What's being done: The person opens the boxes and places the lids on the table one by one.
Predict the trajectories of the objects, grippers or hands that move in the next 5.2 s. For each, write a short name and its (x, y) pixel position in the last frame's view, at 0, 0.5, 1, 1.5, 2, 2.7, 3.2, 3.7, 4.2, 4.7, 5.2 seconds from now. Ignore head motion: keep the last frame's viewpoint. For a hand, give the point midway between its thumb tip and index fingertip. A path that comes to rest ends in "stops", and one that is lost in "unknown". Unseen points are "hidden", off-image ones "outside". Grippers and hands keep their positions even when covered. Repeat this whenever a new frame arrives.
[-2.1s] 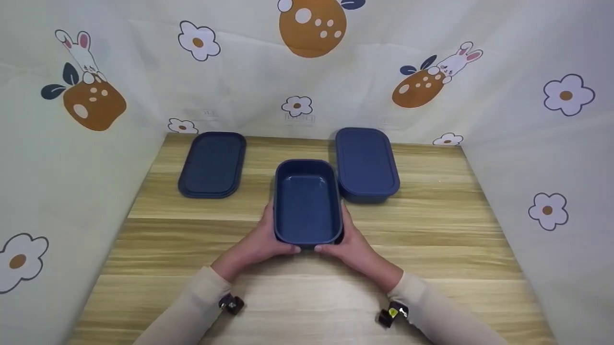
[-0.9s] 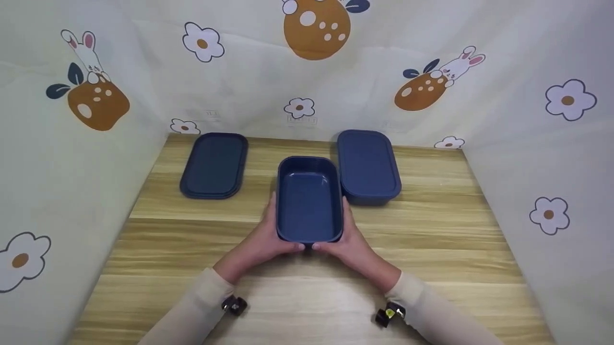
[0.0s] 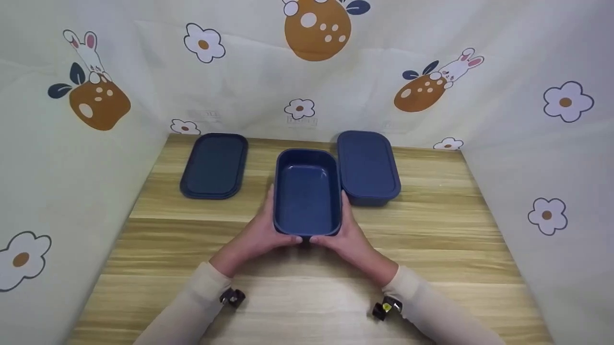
dark blue rectangular box: (307, 195) (301, 183) (299, 172) (297, 166) (291, 162) (279, 156) (272, 153) (269, 150) (265, 149) (264, 151) (265, 155)
left hand: (285, 211) (280, 198) (276, 186) (274, 181) (269, 176) (255, 172) (248, 168) (244, 165) (240, 164) (241, 166) (243, 170)
right hand: (321, 215) (318, 203) (315, 190) (313, 184) (304, 178) (289, 172) (289, 169) (288, 167) (284, 165) (282, 166) (280, 168)

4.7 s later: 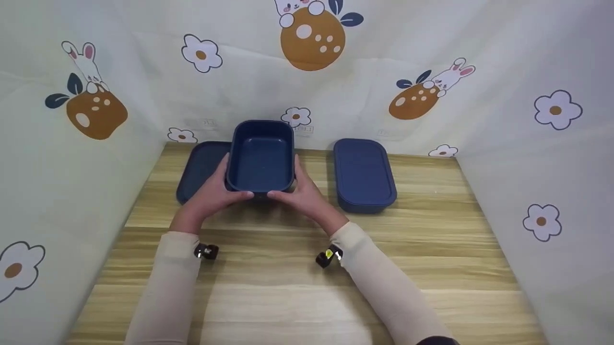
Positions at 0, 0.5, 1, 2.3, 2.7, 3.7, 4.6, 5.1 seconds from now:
left hand: (237, 174) (239, 178) (239, 179) (240, 182) (241, 182) (237, 182) (303, 221) (314, 222)
right hand: (279, 174) (276, 176) (275, 178) (273, 180) (274, 181) (279, 185) (319, 235) (341, 235)

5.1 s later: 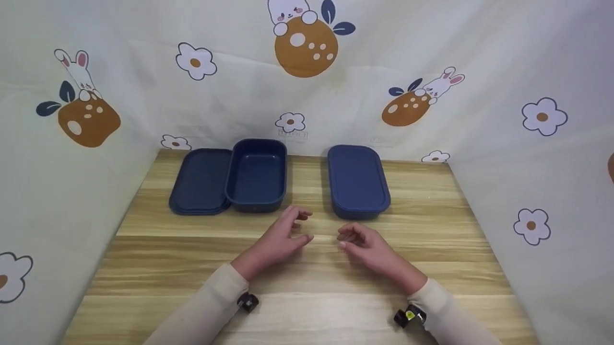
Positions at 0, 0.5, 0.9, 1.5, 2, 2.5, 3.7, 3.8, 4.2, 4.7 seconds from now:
dark blue rectangular box: (358, 188) (358, 188) (358, 188) (358, 187) (357, 186) (357, 186) (352, 185) (351, 186) (346, 189) (339, 200)
blue rectangular lid: (358, 178) (358, 178) (358, 178) (358, 178) (357, 177) (358, 177) (352, 178) (351, 179) (346, 183) (339, 193)
left hand: (308, 228) (325, 209) (333, 193) (340, 190) (338, 192) (339, 192) (331, 194) (330, 194) (323, 198) (316, 207)
right hand: (336, 241) (377, 215) (383, 198) (377, 196) (373, 195) (374, 195) (368, 197) (366, 197) (361, 200) (353, 210)

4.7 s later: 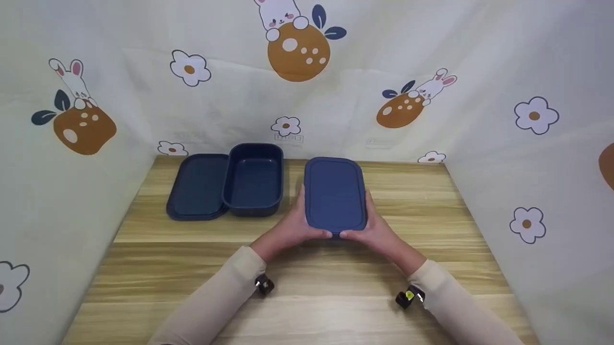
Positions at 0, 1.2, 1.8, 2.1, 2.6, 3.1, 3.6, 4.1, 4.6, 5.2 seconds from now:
dark blue rectangular box: (335, 202) (320, 223) (318, 229) stops
blue rectangular lid: (335, 196) (320, 216) (318, 223) stops
left hand: (313, 210) (297, 234) (294, 242) (294, 245) (293, 246) (294, 245) (289, 248) (293, 248) stops
right hand: (350, 212) (337, 235) (336, 242) (334, 245) stops

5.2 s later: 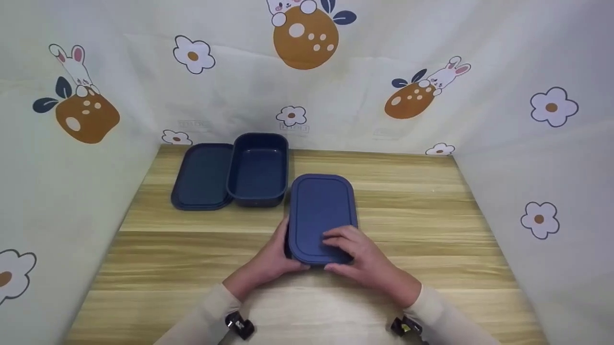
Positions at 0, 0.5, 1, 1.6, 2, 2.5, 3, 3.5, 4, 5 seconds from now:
blue rectangular lid: (323, 218) (323, 218) (324, 218) (324, 218) (324, 218) (324, 218) (324, 218) (325, 217) (327, 212) (345, 193)
right hand: (321, 257) (311, 261) (310, 262) (309, 263) (309, 264) (309, 263) (312, 264) (311, 263) (319, 251) (347, 229)

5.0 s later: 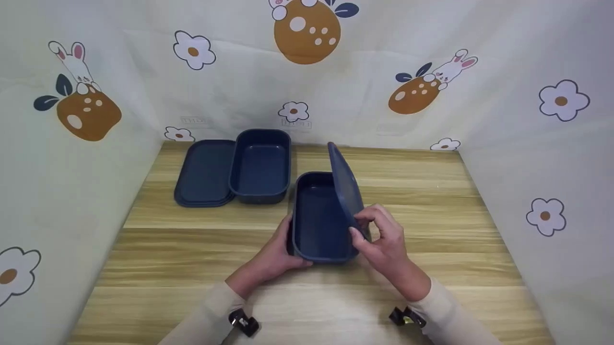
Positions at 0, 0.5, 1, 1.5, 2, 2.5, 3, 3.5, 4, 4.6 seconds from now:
blue rectangular lid: (347, 190) (371, 199) (395, 194) (406, 172) (404, 154) (418, 148) (428, 144) (431, 143) (430, 147) (422, 155)
right hand: (349, 226) (378, 212) (420, 192) (433, 188) (423, 182) (431, 176) (440, 173) (443, 171) (442, 172) (432, 182)

